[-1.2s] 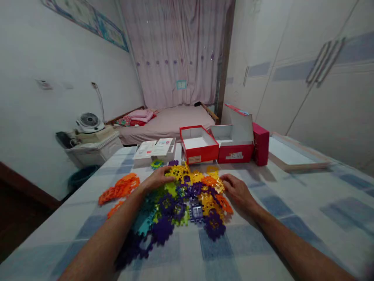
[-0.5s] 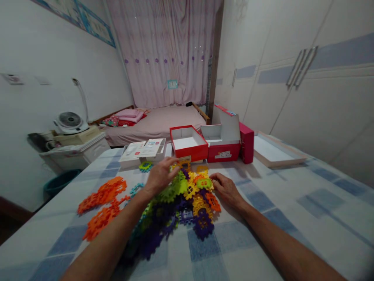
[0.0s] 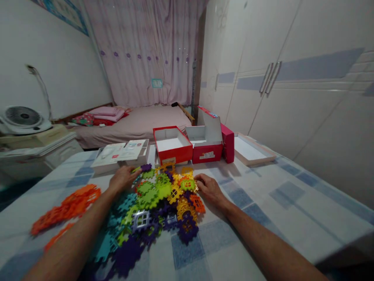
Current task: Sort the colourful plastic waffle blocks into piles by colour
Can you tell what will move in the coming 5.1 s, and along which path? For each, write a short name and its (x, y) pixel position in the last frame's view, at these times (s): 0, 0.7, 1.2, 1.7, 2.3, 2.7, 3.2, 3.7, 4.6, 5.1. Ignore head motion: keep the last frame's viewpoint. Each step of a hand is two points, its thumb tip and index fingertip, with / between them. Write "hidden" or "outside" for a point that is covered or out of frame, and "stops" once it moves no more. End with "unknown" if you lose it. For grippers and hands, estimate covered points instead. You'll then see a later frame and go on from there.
pile of colourful waffle blocks: (153, 209) (156, 211) (154, 212) (154, 212) (163, 210) (171, 209) (169, 210) (172, 212) stops
left hand: (142, 169)/(138, 174) (168, 175)/(169, 171) (186, 189)/(190, 175) (68, 253)/(48, 236) (136, 238)/(123, 209) (160, 209)/(152, 192) (211, 209)/(203, 176) unknown
right hand: (199, 182)/(194, 182) (199, 182)/(194, 182) (200, 182)/(194, 181) (199, 182)/(195, 180) (199, 182)/(195, 181) (201, 181)/(196, 178) (207, 176)/(202, 174) stops

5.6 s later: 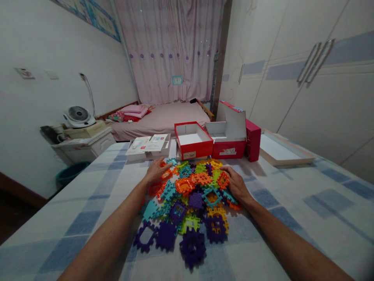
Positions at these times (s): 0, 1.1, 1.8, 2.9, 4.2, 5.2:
pile of colourful waffle blocks: (188, 200) (195, 203) (199, 197) (199, 201) (208, 195) (201, 202)
right hand: (224, 173)/(219, 171) (234, 167)/(228, 165) (231, 169)/(226, 167) (253, 188)/(250, 178) (246, 172)/(240, 170) (246, 173)/(241, 164)

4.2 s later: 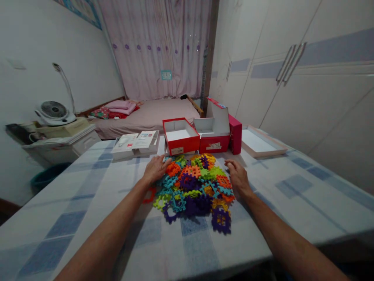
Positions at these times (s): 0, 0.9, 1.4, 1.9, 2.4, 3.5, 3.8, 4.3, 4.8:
pile of colourful waffle blocks: (194, 187) (186, 195) stops
small bunch of orange waffle blocks: hidden (186, 174) (186, 174) (186, 174) (186, 174) (185, 178) (178, 166) (168, 173) (194, 161)
left hand: (171, 160)/(169, 158) (146, 172)/(150, 169) unknown
right hand: (229, 164)/(224, 163) (228, 165)/(224, 157) (288, 181)/(292, 176) (264, 181)/(261, 172) (220, 188)/(218, 181) (187, 181)/(185, 174) (179, 167)/(178, 165) (170, 176)/(172, 170) (197, 159)/(199, 150)

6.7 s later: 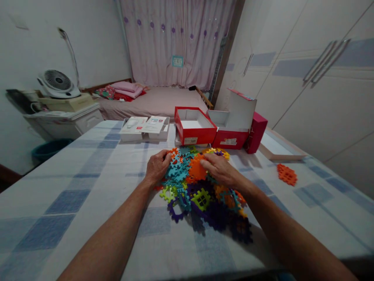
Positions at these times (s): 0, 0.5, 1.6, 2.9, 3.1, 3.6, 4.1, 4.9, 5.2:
solid orange waffle block: (198, 168) (193, 178) hidden (286, 173) stops
solid orange waffle blocks: hidden hidden (192, 183) (183, 170) (183, 171) (190, 158) (186, 160) (192, 145) (187, 144)
orange window waffle block: (172, 155) (172, 155) (172, 155) (172, 155) (172, 155) (170, 151) (170, 150) (169, 146) (174, 146)
left hand: (170, 154)/(173, 154) (171, 155)/(173, 155) (171, 155)/(173, 155) (170, 155)/(172, 154) (170, 155)/(173, 154) (167, 153)/(170, 154) (166, 151)/(169, 151) (165, 147)/(168, 145) (170, 148)/(173, 146)
right hand: (201, 159)/(203, 167) (192, 174)/(198, 174) unknown

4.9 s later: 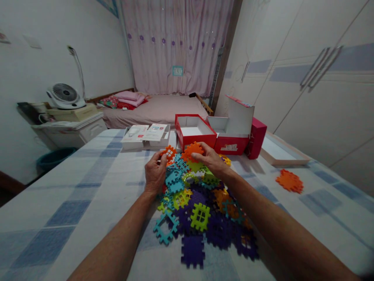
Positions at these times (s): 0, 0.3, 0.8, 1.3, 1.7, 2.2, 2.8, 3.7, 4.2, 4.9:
solid orange waffle blocks: (192, 152) (187, 152) (189, 152) (253, 161) (276, 178) stops
orange window waffle block: (169, 154) (173, 155) (178, 156) (250, 164) (275, 180) hidden hidden hidden hidden hidden
left hand: (166, 155)/(168, 152) (171, 156)/(173, 154) (172, 156)/(174, 153) (172, 159)/(175, 158) (165, 157)/(168, 158) (168, 160)/(170, 162) (168, 160)/(168, 163) (170, 167)/(170, 160) (173, 168)/(170, 162) (164, 159)/(165, 154)
right hand: (191, 155)/(190, 148) (186, 155)/(183, 151) (187, 152)/(185, 149) (250, 159)/(249, 155) (282, 167)/(282, 160) (215, 164)/(215, 158) (223, 168)/(225, 161) (231, 162)/(225, 160) (221, 173)/(216, 163) (229, 165)/(224, 156)

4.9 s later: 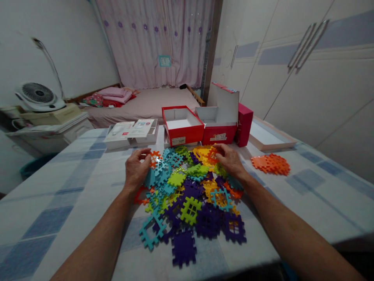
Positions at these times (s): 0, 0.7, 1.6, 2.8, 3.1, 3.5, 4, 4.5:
orange window waffle block: (154, 159) (181, 162) (257, 165) stops
orange open waffle block: (234, 191) (234, 191) (234, 191) (234, 188) (234, 178) (229, 168) (221, 171) (274, 166)
orange window waffle block: hidden hidden (177, 161) (178, 161) (178, 158) (178, 150) (211, 248) hidden
left hand: (150, 155)/(151, 150) (173, 156)/(172, 151) (169, 156)/(174, 149) (178, 163)/(176, 162) (176, 157)/(175, 159) (172, 149)/(176, 148) (213, 172)/(215, 168) (225, 268)/(227, 262)
right hand: (218, 155)/(213, 146) (191, 163)/(192, 163) (259, 156)/(256, 151) (234, 195)/(228, 182) (238, 181)/(234, 183) (234, 169)/(230, 171) (225, 164)/(220, 161) (280, 166)/(272, 162)

